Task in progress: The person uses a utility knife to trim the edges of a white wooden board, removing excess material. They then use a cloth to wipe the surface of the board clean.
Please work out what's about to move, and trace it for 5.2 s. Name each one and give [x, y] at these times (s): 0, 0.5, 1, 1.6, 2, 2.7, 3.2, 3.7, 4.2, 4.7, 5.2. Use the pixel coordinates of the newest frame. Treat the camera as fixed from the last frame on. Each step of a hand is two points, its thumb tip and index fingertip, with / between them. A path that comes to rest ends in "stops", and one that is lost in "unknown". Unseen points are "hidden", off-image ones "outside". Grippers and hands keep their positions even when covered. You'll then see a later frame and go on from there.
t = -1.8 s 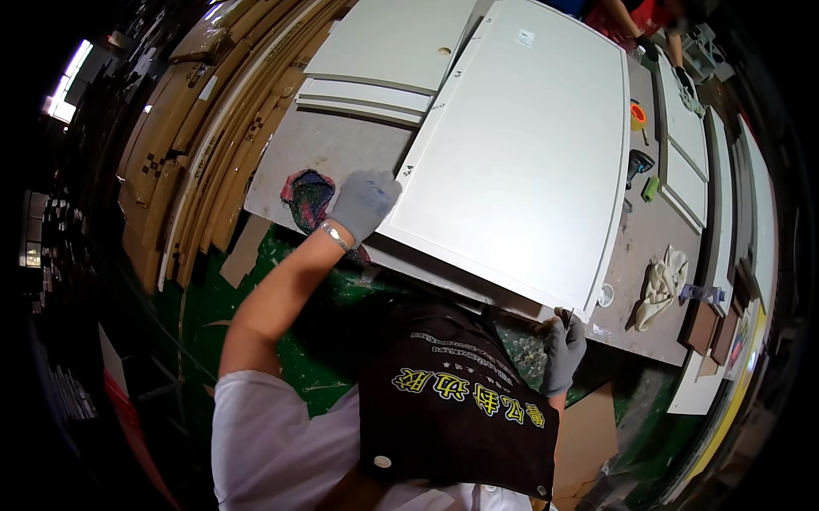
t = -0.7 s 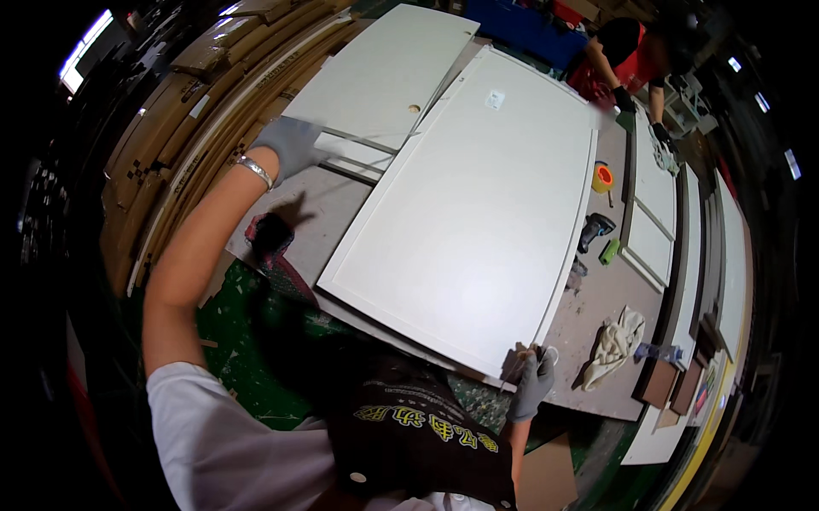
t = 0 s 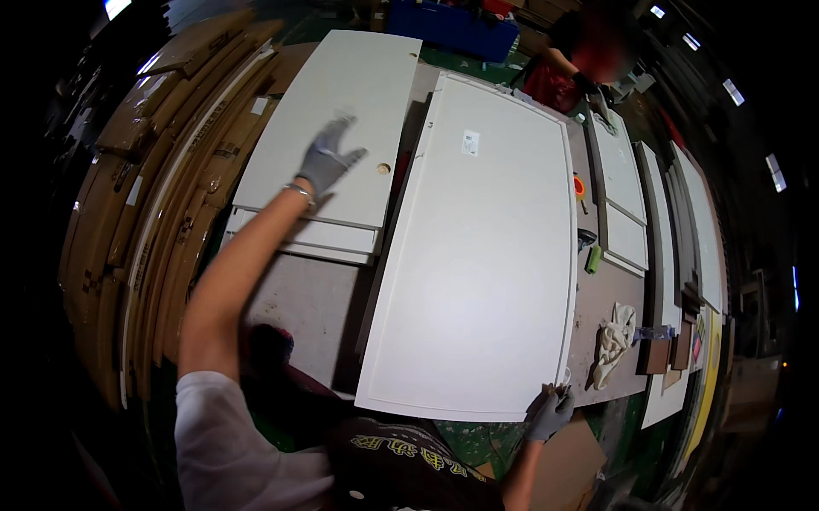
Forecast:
yellow utility knife: [559, 392] [556, 401] [554, 404] stops
bunch of white edge film strips: hidden [422, 145] [419, 151] [406, 150] [404, 147] [406, 139] [414, 143] [387, 124] [400, 145] [403, 141] [399, 126]
left hand: [360, 149]/[349, 117] [417, 152]/[416, 147] [408, 162]/[406, 158] [410, 160]/[394, 157] [407, 155]/[395, 166] [407, 146]/[399, 143] [407, 152]/[409, 146] [395, 126]/[385, 136] [404, 157]/[396, 163] [403, 159]/[392, 157] [406, 135]/[396, 130]
right hand: [555, 394]/[559, 388] [549, 404]/[556, 396] [550, 407]/[557, 398] [549, 409]/[554, 401] stops

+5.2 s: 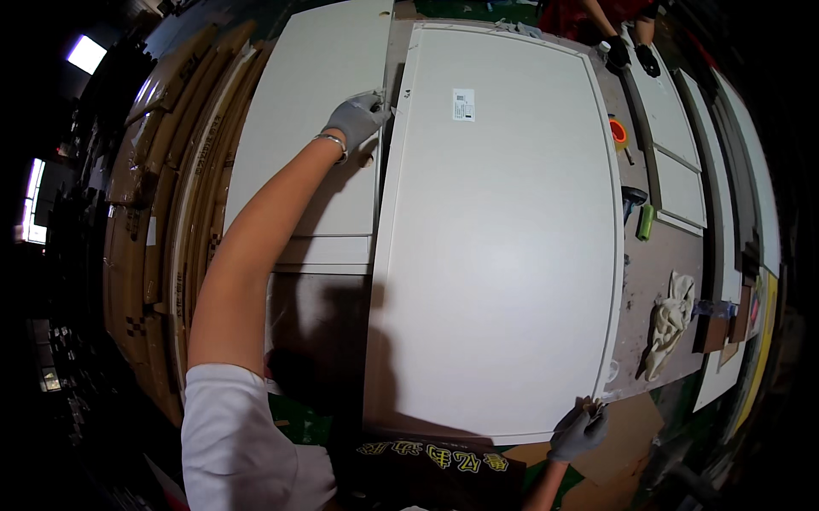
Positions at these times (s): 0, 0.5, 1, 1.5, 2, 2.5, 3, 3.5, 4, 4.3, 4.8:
large white board with label: [500, 217] [500, 217] [500, 217] [500, 217] [500, 217] [500, 217] [511, 223] [547, 244] [530, 240] stops
yellow utility knife: [594, 409] [593, 412] [593, 411] [594, 412] [595, 408] [591, 445] hidden hidden hidden hidden hidden
bunch of white edge film strips: [380, 102] [371, 58] [396, 100] [396, 86] [376, 51] [380, 47] [368, 108] [357, 207] [220, 133] [301, 166] [303, 100]
left hand: [389, 111]/[379, 107] [382, 55]/[380, 64] [393, 112]/[390, 110] [400, 92]/[397, 87] [384, 54]/[382, 63] [383, 48]/[377, 51] [426, 73]/[405, 76] [355, 164]/[354, 182] [266, 165]/[244, 144] [310, 178]/[310, 167] [311, 104]/[317, 104]
right hand: [585, 412]/[596, 403] [588, 416]/[595, 407] [587, 417]/[597, 406] [587, 417]/[597, 406] [587, 414]/[592, 404] [586, 440]/[596, 432] [527, 429]/[513, 428] [619, 431]/[614, 419] [640, 411]/[632, 398] [644, 412]/[637, 400] [641, 416]/[631, 404]

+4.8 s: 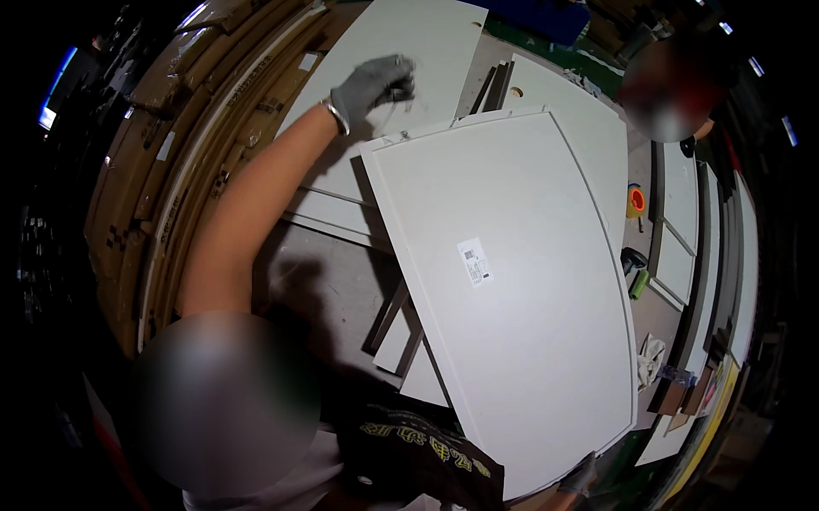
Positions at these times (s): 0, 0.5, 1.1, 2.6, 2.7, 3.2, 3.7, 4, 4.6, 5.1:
large white board with label: [525, 275] [511, 266] [450, 262] [464, 260] [463, 269] [464, 303] [456, 282] [478, 304] [489, 317] [485, 290]
yellow utility knife: hidden hidden hidden [545, 369] [518, 404] [524, 435] [530, 472] [413, 480] [506, 438] [577, 356]
bunch of white edge film strips: [401, 74] [346, 153] [231, 274] hidden hidden hidden hidden [373, 443] [343, 421] [276, 350]
thin white edge strip: hidden hidden hidden [515, 339] [495, 363] [518, 395] [512, 432] [415, 447] hidden hidden
left hand: [409, 81]/[410, 83] [359, 174]/[352, 159] [258, 298]/[254, 280] [283, 211]/[268, 212] [291, 243]/[283, 242] [283, 345]/[286, 353] [353, 411]/[346, 423] [372, 456]/[375, 458] [319, 417]/[327, 415] [248, 329]/[264, 324]
right hand: [594, 453]/[586, 441] [605, 443]/[596, 435] [686, 362]/[682, 360] [538, 369]/[535, 378] [516, 396]/[514, 406] [542, 405]/[531, 422] [538, 470]/[537, 464] [409, 490]/[404, 473] [516, 444]/[506, 435] [577, 355]/[576, 360]

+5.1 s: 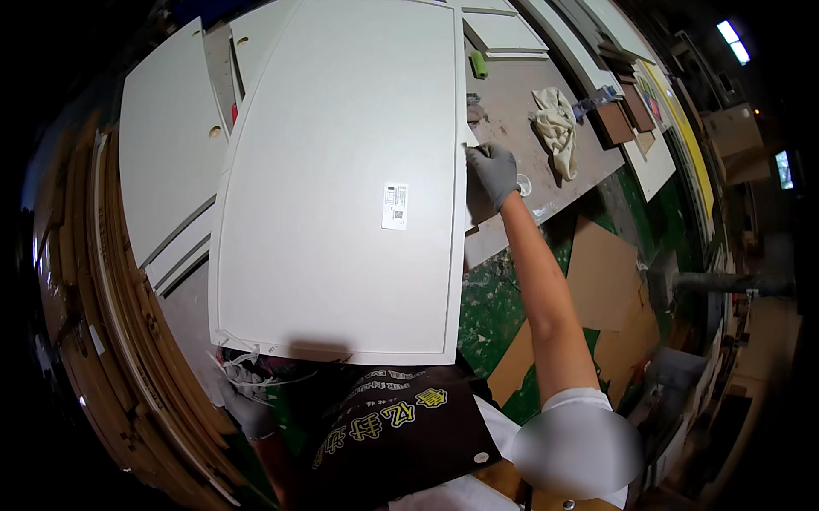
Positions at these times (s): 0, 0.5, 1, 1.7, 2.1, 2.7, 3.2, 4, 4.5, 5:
large white board with label: [339, 172] [338, 169] [342, 169] [345, 180] [346, 224] [340, 223] [348, 219] [338, 238] stops
yellow utility knife: [475, 149] [468, 156] [458, 139] [514, 146] [414, 337] [453, 364] [459, 359] [377, 359] [364, 356] [379, 359]
bunch of white edge film strips: [250, 370] [232, 366] [247, 360] [247, 352] [373, 330] [198, 294] [204, 282] [212, 288] [212, 287] [218, 310]
left hand: [216, 373]/[225, 359] [200, 369]/[196, 353] [225, 371]/[224, 348] [236, 360]/[240, 339] [370, 355]/[371, 344] [194, 296]/[200, 290] [205, 289]/[211, 283] [212, 294]/[217, 289] [215, 293]/[219, 292] [226, 317]/[225, 309]
right hand: [472, 149]/[479, 154] [471, 148]/[470, 153] [459, 142]/[463, 150] [510, 137]/[506, 141] [434, 341]/[416, 340] [451, 375]/[456, 361] [457, 370]/[464, 356] [380, 372]/[380, 355] [371, 368]/[372, 354] [384, 371]/[387, 358]

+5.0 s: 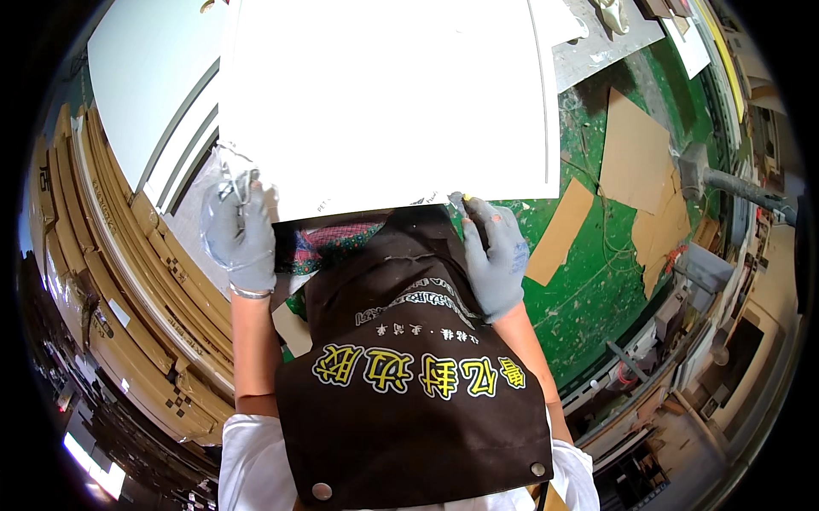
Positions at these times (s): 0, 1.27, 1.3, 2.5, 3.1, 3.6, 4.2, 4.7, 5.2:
large white board with label: [384, 70] [384, 70] [384, 70] [384, 70] [378, 38] outside [447, 32] [440, 30] [448, 23]
yellow utility knife: [465, 204] [444, 205] [440, 203] [519, 187] [565, 203] [611, 137] [480, 203] [463, 202] [471, 196]
bunch of white edge film strips: [237, 176] [403, 159] [403, 158] [300, 185] [215, 196] [283, 201] [385, 213] [384, 214] [370, 195]
left hand: [251, 181]/[247, 173] [404, 180]/[411, 168] [405, 180]/[411, 169] [287, 154]/[296, 146] [227, 185]/[226, 186] [394, 219]/[387, 208] [401, 183]/[390, 204] [400, 185]/[388, 207] [373, 176]/[375, 191]
right hand: [472, 220]/[475, 201] [454, 220]/[455, 201] [449, 221]/[450, 202] [514, 200]/[522, 184] [547, 199]/[570, 185] [613, 126]/[603, 122] [492, 222]/[488, 198] [477, 222]/[470, 196] [482, 213]/[479, 191]

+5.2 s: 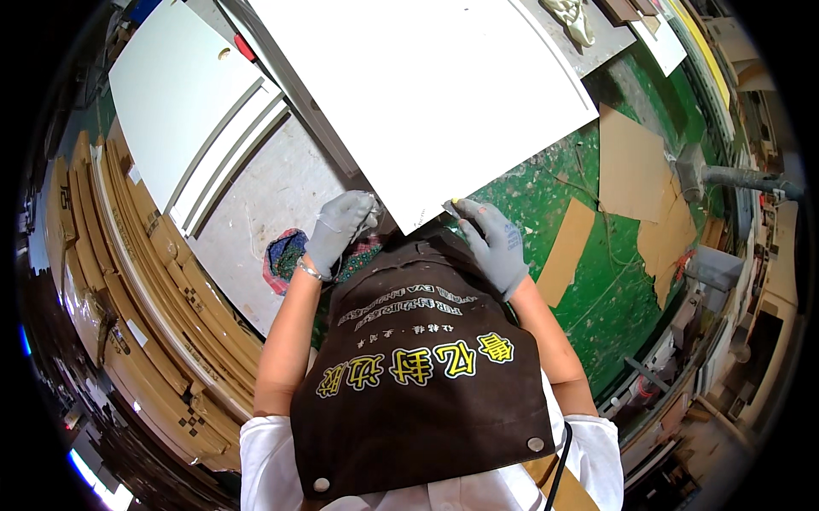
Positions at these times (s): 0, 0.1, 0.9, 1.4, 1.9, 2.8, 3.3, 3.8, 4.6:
yellow utility knife: [454, 208] [444, 210] [435, 213] [481, 210] [444, 225] [434, 221] [427, 231] [426, 232] [454, 215]
bunch of white edge film strips: [369, 215] [371, 215] [376, 184] [408, 208] [321, 211] [355, 228] [360, 227] [359, 233] [374, 206]
left hand: [370, 198]/[373, 212] [375, 197]/[376, 212] [383, 197]/[384, 184] [410, 213]/[412, 205] [318, 200]/[313, 215] [344, 218]/[354, 223] [354, 222]/[366, 226] [353, 227]/[365, 227] [399, 225]/[397, 207]
right hand: [466, 223]/[461, 204] [460, 225]/[453, 206] [446, 226]/[441, 205] [486, 222]/[484, 204] [455, 240]/[452, 223] [448, 232]/[441, 217] [440, 244]/[434, 227] [437, 242]/[432, 228] [460, 226]/[463, 207]

